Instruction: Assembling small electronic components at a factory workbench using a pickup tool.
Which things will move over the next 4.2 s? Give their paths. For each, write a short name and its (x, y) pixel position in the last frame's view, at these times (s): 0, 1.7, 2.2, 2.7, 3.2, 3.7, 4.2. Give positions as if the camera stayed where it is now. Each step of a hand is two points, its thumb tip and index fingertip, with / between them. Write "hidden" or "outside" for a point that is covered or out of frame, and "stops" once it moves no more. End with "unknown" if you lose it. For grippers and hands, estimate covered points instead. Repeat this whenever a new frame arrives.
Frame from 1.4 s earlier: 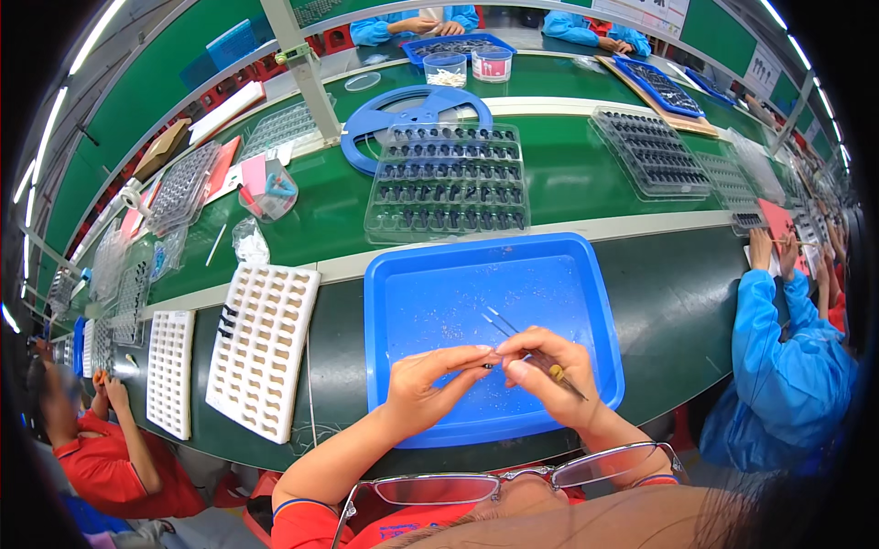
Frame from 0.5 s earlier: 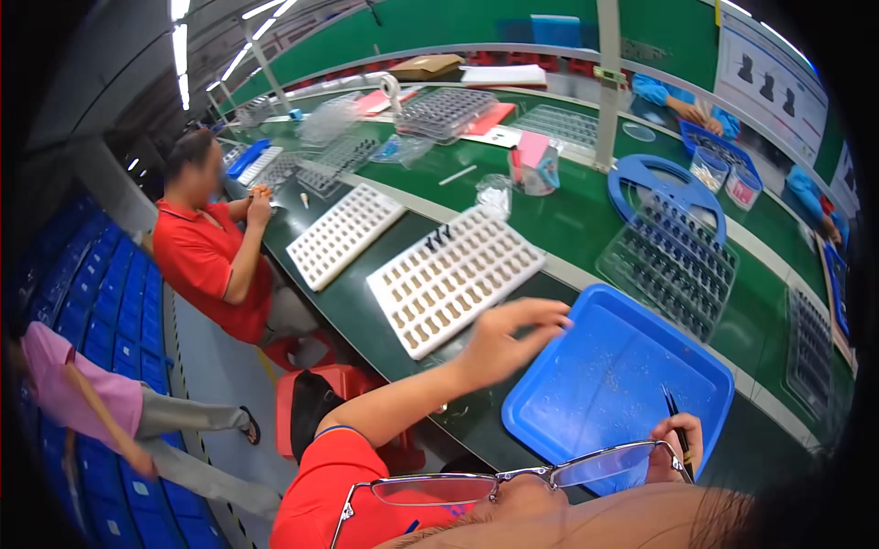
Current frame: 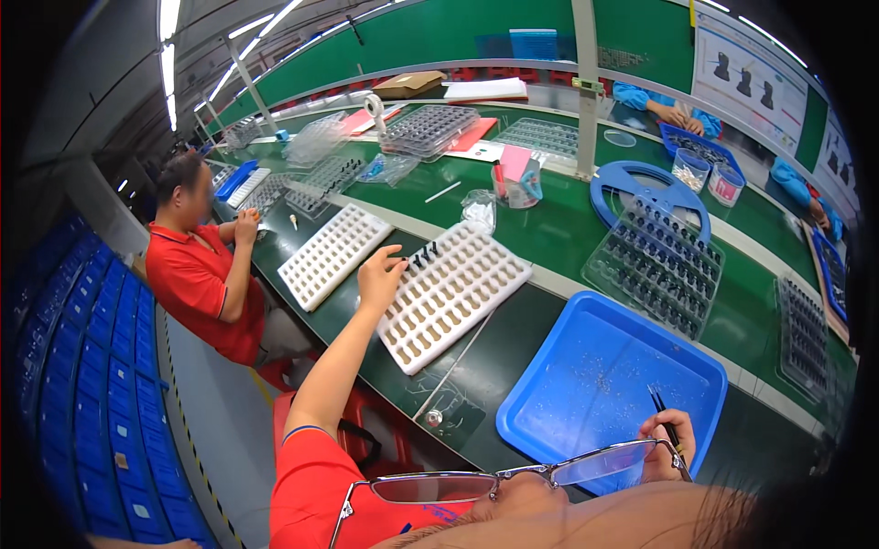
black tweezers with yellow band: (669, 428) (665, 442) (661, 438) (685, 457) (703, 452) (715, 413) (727, 406)
right hand: (658, 428)/(660, 419) (642, 436)/(641, 425) (641, 431)/(641, 418) (674, 435)/(673, 424) (698, 438)/(701, 420) (702, 400)/(704, 381) (714, 398)/(697, 399)

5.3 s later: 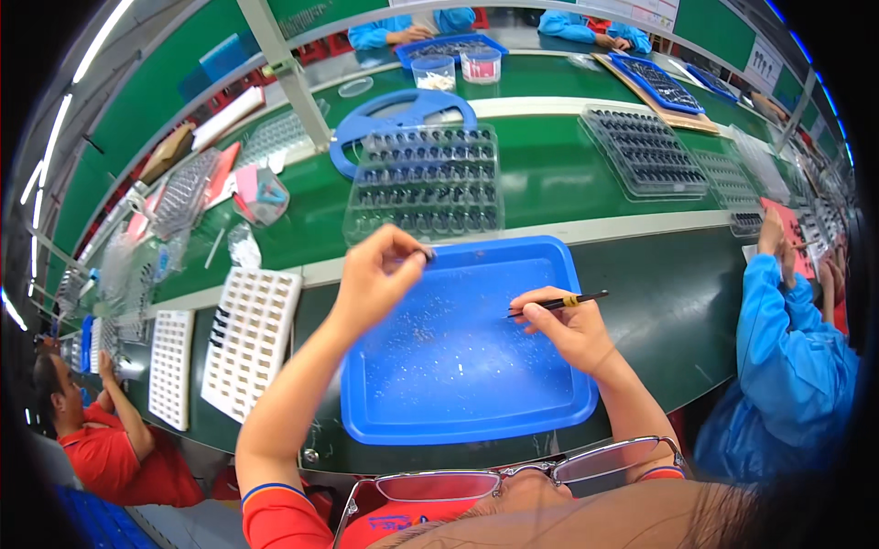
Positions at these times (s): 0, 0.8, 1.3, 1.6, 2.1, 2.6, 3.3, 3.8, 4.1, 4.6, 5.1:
black tweezers with yellow band: (556, 303) (547, 320) (546, 321) (549, 314) (551, 313) (550, 314) (547, 319) (535, 369) (526, 375) stops
small black plastic component: (426, 254) (440, 353) (440, 357) (442, 349) (442, 351) (444, 352) (446, 349) (449, 369) stops
left hand: (418, 258)/(417, 254) (435, 349)/(451, 341) (437, 352)/(449, 356) (437, 353)/(451, 341) (440, 355)/(448, 348) (441, 357)/(448, 349) (443, 360)/(448, 343) (451, 374)/(455, 359) (451, 379)/(448, 351) stops
right hand: (527, 308)/(517, 308) (522, 334)/(520, 329) (520, 333)/(517, 329) (523, 326)/(524, 324) (524, 326)/(524, 326) (523, 327)/(523, 326) (523, 330)/(519, 327) (507, 375)/(496, 361) (498, 381)/(490, 370) stops

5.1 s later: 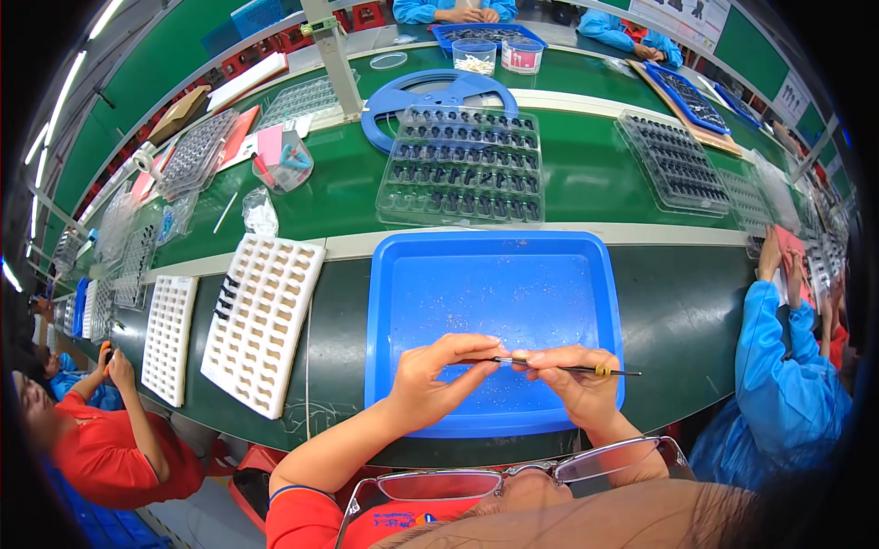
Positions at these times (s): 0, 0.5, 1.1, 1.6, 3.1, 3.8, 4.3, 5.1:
black tweezers with yellow band: (570, 366) (571, 365) (596, 346) (593, 349) (592, 346) stops
left hand: (489, 367)/(491, 341) (490, 369)/(498, 359) (487, 361)/(488, 331) (487, 363)/(489, 331) unknown
right hand: (539, 374)/(531, 364) (541, 373)/(531, 361) (569, 350)/(565, 341) (566, 354)/(565, 347) (565, 350)/(565, 343) stops

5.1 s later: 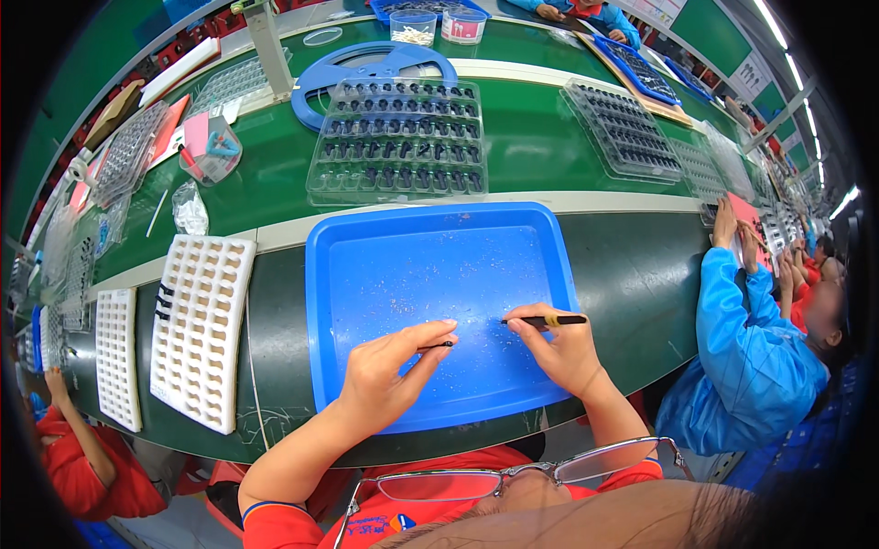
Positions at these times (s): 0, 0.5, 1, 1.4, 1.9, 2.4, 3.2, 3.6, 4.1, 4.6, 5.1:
black tweezers with yellow band: (544, 321) (529, 342) (525, 341) (527, 346) (532, 345) (536, 345) (539, 315) (541, 316) (537, 314) (533, 312) (539, 347)
right hand: (516, 327)/(514, 320) (500, 348)/(489, 335) (497, 350)/(483, 335) (498, 354)/(485, 342) (506, 349)/(494, 341) (509, 350)/(496, 336) (511, 327)/(506, 318) (511, 324)/(506, 316) (509, 324)/(504, 315) (506, 323)/(503, 313) (508, 354)/(497, 342)

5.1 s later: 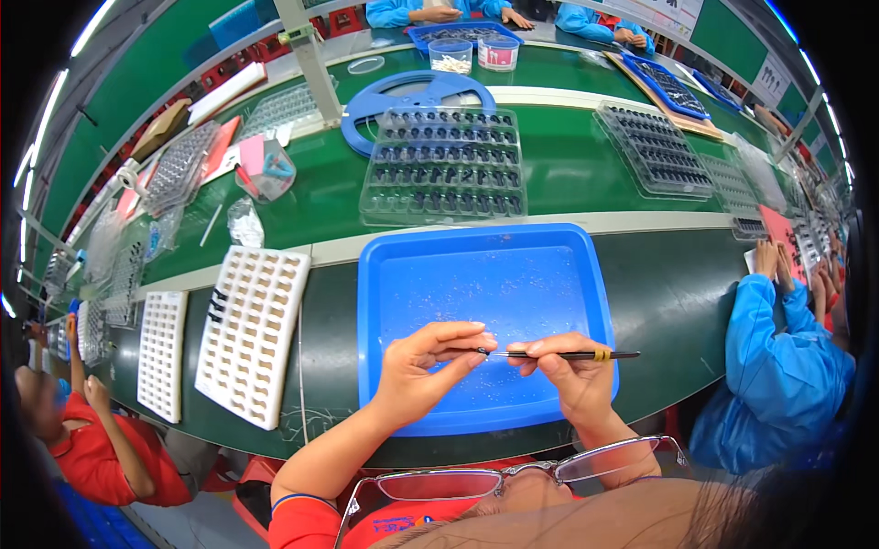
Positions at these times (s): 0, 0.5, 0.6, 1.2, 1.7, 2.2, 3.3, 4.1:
black tweezers with yellow band: (567, 354) (553, 349) (552, 349) (555, 360) (568, 350) (559, 346) (543, 351) hidden
small black plastic component: (479, 350) (476, 349) (475, 348) (478, 350) (481, 354) (485, 358) (469, 361) (448, 328)
left hand: (476, 362)/(478, 327) (475, 360)/(476, 328) (474, 359)/(476, 327) (474, 361)/(475, 334) (477, 365)/(481, 337) (480, 367)/(483, 337) (452, 365)/(452, 338) (447, 340)/(440, 299)
right hand: (539, 361)/(529, 349) (529, 351)/(519, 344) (530, 350)/(519, 343) (524, 367)/(518, 353) (543, 353)/(535, 334) (540, 341)/(521, 333) (505, 372)/(503, 345) (593, 309)/(589, 305)

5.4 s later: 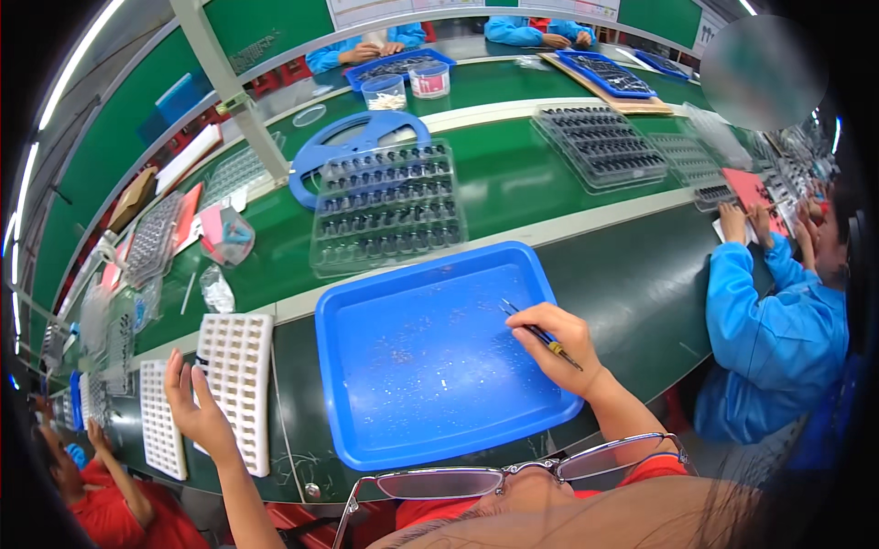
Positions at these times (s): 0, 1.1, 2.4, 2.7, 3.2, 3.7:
black tweezers with yellow band: (541, 336) (541, 344) (517, 292) (516, 320) stops
small black plastic component: hidden hidden (402, 333) (415, 358) (421, 361) (422, 363)
left hand: (194, 372)/(179, 355) (389, 238)/(395, 231) (406, 341)/(404, 331) (416, 365)/(413, 349) (421, 371)/(420, 358) (422, 371)/(423, 360)
right hand: (520, 331)/(517, 321) (522, 337)/(518, 329) (497, 304)/(486, 306) (491, 337)/(488, 337) stops

